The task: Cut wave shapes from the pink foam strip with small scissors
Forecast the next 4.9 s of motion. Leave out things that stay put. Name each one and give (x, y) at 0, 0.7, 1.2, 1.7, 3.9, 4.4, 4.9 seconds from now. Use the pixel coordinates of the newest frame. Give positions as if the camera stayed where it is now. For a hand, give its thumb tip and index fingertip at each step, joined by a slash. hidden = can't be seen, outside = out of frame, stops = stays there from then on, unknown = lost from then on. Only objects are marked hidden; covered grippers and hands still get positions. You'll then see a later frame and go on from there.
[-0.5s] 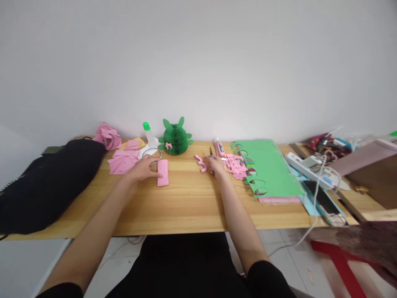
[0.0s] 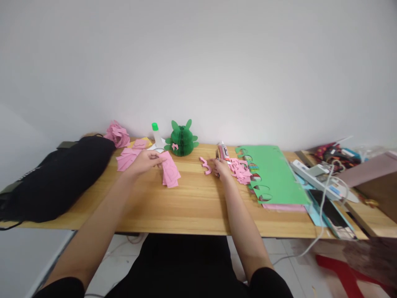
pink foam strip with drawn wave lines: (170, 166) (173, 148) (199, 121) (199, 118) (182, 126) (183, 124) (183, 122)
small dark-bladed scissors: hidden (217, 150) (241, 125) (242, 124) (211, 132) stops
left hand: (166, 158)/(165, 158) (165, 138)/(166, 141) (177, 115)/(180, 127) (191, 115)/(195, 132) (195, 124)/(191, 152) (194, 123)/(191, 150) (195, 122)/(195, 146)

